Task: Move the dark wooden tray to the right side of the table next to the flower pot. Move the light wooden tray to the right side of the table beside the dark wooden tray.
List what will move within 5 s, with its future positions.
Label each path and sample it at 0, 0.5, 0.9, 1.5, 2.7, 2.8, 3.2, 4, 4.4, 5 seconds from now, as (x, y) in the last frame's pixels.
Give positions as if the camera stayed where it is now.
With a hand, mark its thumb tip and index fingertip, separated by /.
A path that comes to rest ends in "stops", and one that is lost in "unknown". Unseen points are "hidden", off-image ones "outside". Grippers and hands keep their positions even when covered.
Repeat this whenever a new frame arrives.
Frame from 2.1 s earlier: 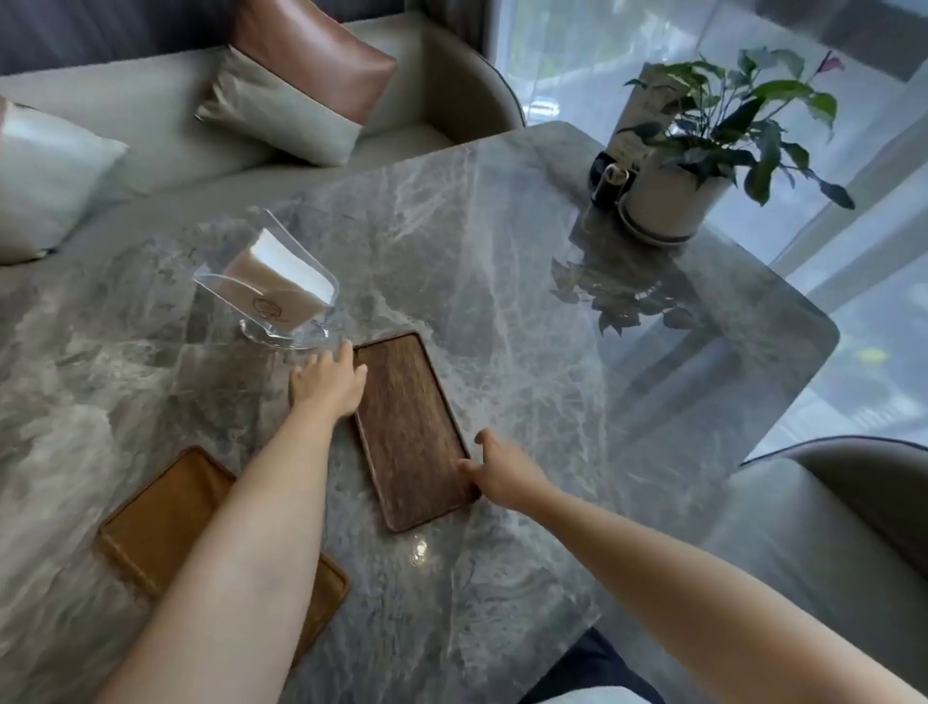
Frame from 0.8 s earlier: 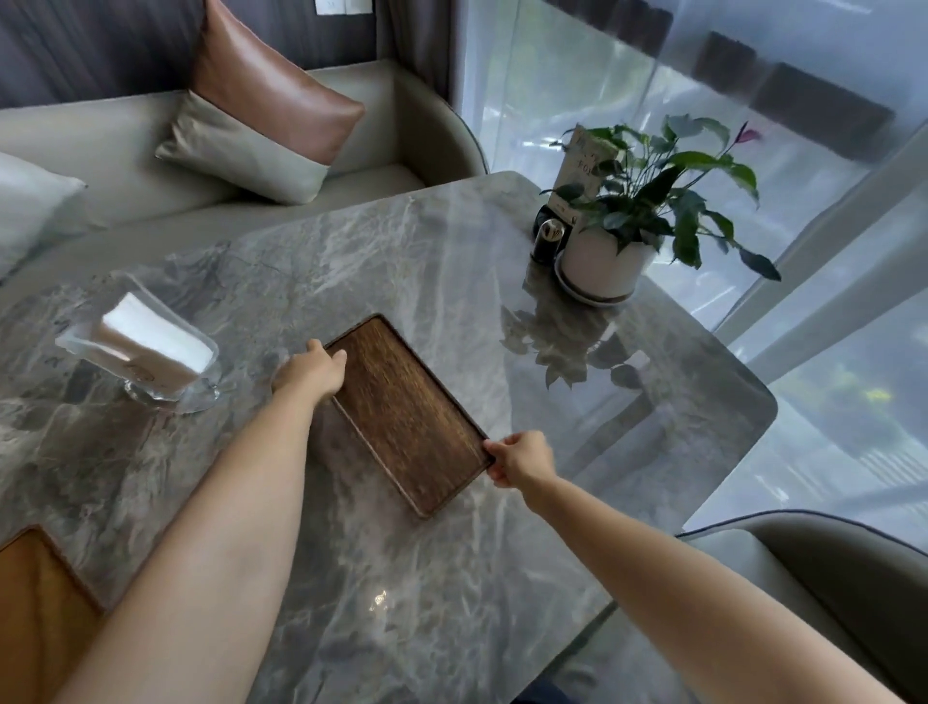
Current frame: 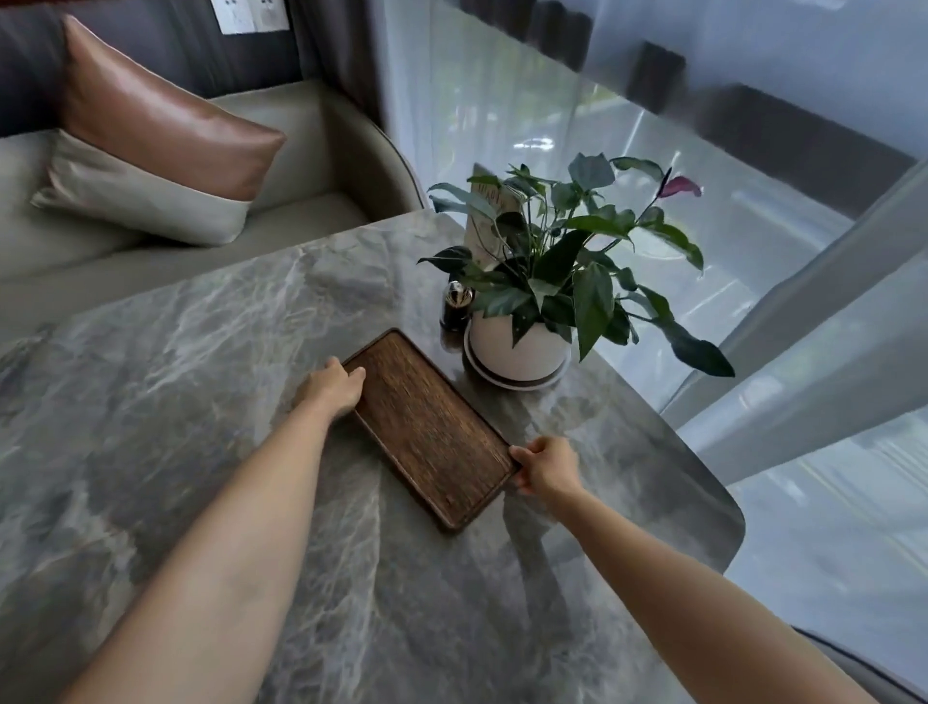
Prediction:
dark wooden tray: (428, 428) (449, 406) (451, 402) stops
left hand: (356, 367)/(324, 364) (385, 354)/(355, 351) (385, 355)/(361, 350) (353, 346)/(335, 302) outside outside outside outside outside outside
right hand: (514, 449)/(520, 463) (531, 425)/(535, 437) (529, 418)/(535, 433) (482, 393)/(505, 375) outside outside outside outside outside outside

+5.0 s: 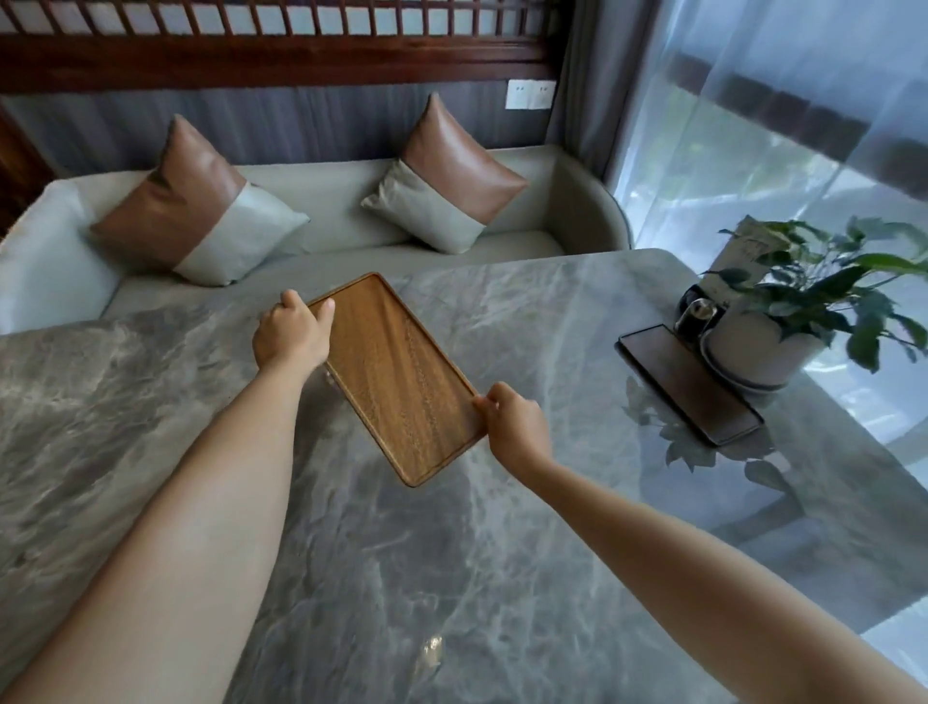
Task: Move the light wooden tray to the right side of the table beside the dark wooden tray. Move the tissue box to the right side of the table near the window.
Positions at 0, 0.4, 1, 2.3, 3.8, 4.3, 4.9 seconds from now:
light wooden tray: (394, 377) (559, 373) (633, 400) stops
clear acrylic tissue box: (358, 347) (358, 347) (358, 347) (358, 347) (358, 347) (360, 344) (442, 330)
left hand: (323, 298)/(285, 305) (497, 304)/(464, 310) (581, 341)/(548, 342) (589, 353)/(558, 345) (330, 359)/(305, 285) (346, 361)/(342, 307) (428, 347)/(412, 299)
right hand: (481, 390)/(487, 412) (632, 392)/(637, 415) (692, 417)/(697, 434) (704, 420)/(690, 419) (364, 352)/(400, 300) (372, 365)/(395, 314) (457, 349)/(479, 302)

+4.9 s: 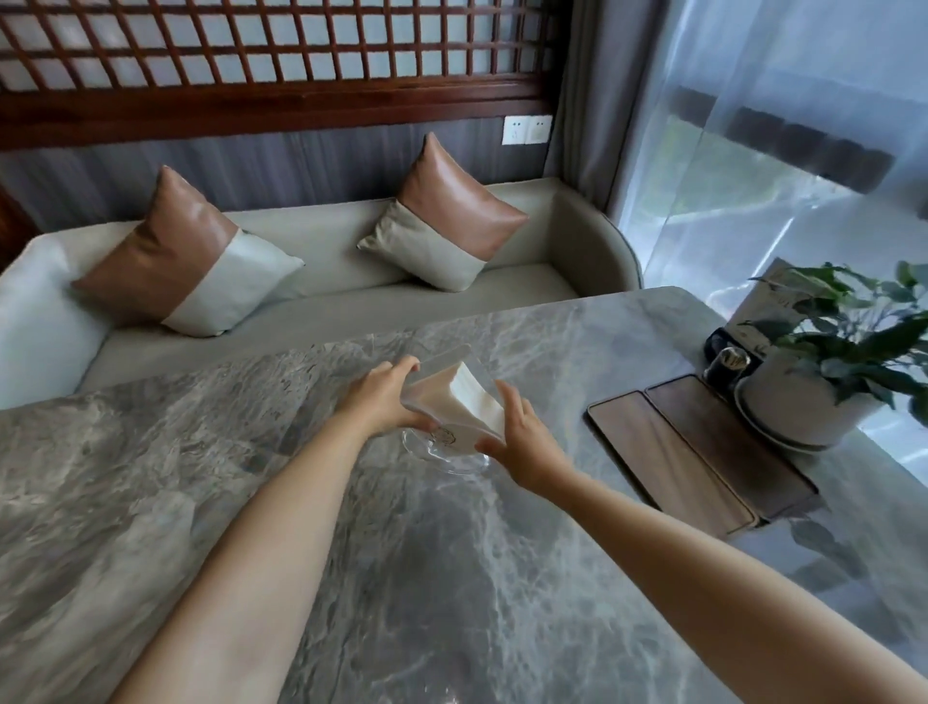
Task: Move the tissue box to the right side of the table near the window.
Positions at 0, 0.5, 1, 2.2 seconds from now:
clear acrylic tissue box: (454, 409) (740, 411) outside outside
left hand: (439, 431)/(418, 372) (720, 424)/(689, 356) outside outside
right hand: (473, 434)/(495, 376) (766, 450)/(793, 386) outside outside

